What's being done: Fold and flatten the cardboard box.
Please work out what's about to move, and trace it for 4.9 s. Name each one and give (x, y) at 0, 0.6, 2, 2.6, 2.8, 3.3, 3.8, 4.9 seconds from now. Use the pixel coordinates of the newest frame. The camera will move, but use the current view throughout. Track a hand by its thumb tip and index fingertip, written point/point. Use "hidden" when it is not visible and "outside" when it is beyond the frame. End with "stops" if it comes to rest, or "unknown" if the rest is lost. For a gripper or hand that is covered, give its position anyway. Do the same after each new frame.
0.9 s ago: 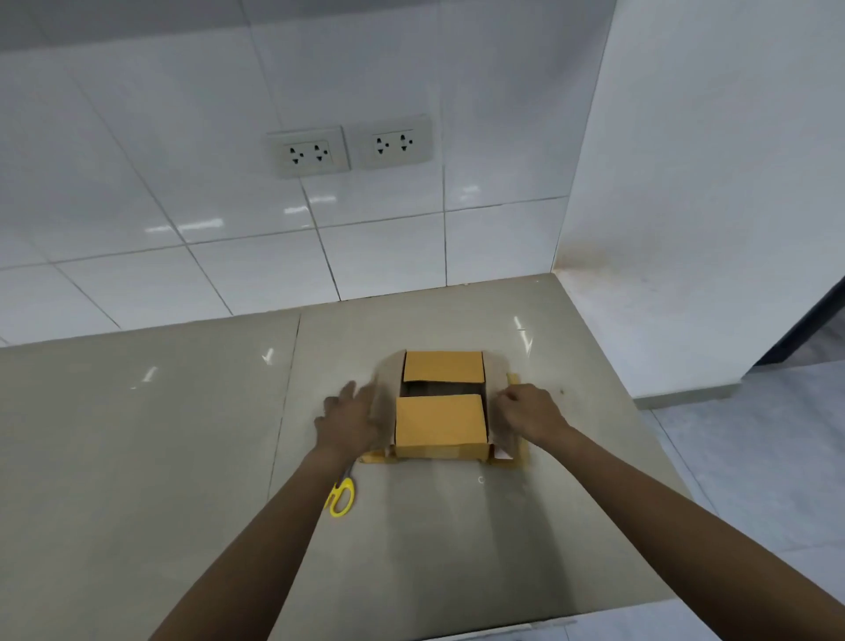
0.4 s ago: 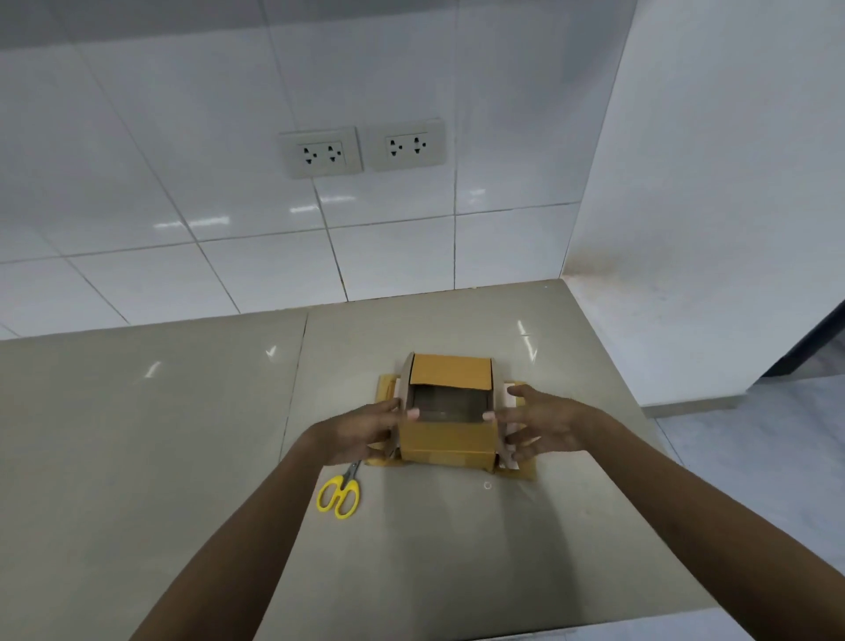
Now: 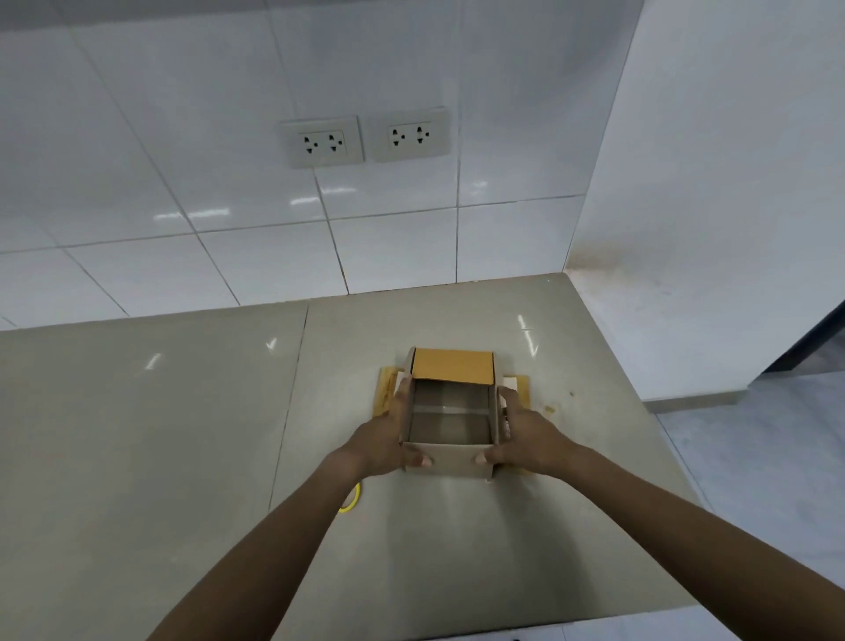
small brown cardboard box: (452, 412) (454, 412) (456, 387) (448, 367) (446, 368) (449, 413) (443, 435) (444, 441)
left hand: (433, 465)/(410, 373) (432, 464)/(409, 372) (401, 393)/(399, 374) (377, 385)/(381, 354) (379, 405)/(396, 360) (388, 452)/(412, 401) (432, 494)/(423, 435) (437, 453)/(412, 408)
right hand: (473, 460)/(492, 393) (488, 394)/(484, 387) (537, 313)/(500, 347) (515, 320)/(499, 343) (517, 329)/(499, 351) (510, 401)/(501, 413) (452, 428)/(456, 389) (444, 456)/(446, 411)

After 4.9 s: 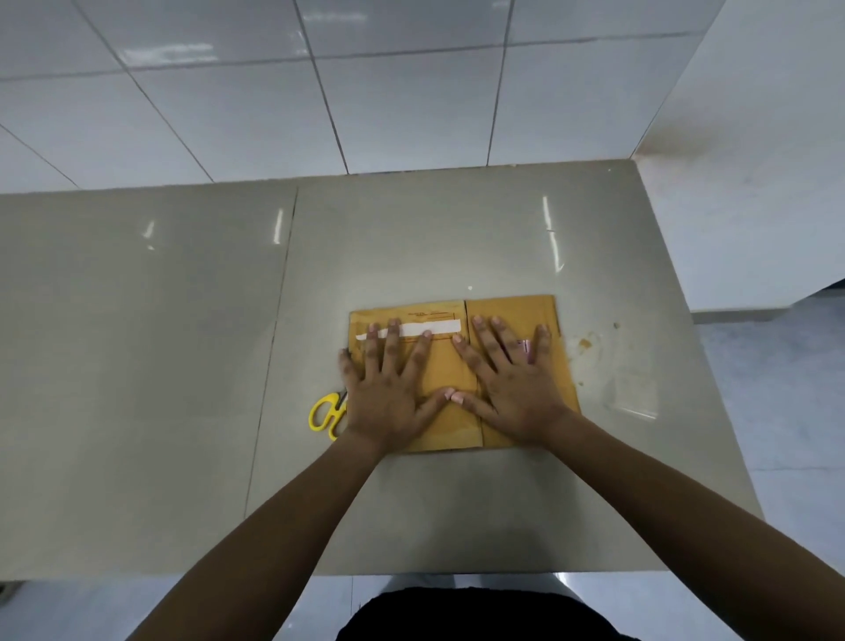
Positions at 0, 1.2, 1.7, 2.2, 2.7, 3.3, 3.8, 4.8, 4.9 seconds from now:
small brown cardboard box: (457, 373) (468, 368) (505, 385) (625, 483) outside outside outside (680, 362) (667, 360)
left hand: (447, 387)/(421, 331) (410, 327)/(346, 300) (437, 349)/(375, 322) (537, 440)/(501, 395) (800, 536)/(738, 456) outside outside (655, 359)/(640, 346) (643, 356)/(630, 343)
right hand: (455, 392)/(461, 337) (547, 318)/(571, 304) (586, 333)/(608, 304) (735, 441)/(767, 405) outside outside outside (709, 355)/(712, 348) (692, 355)/(696, 348)

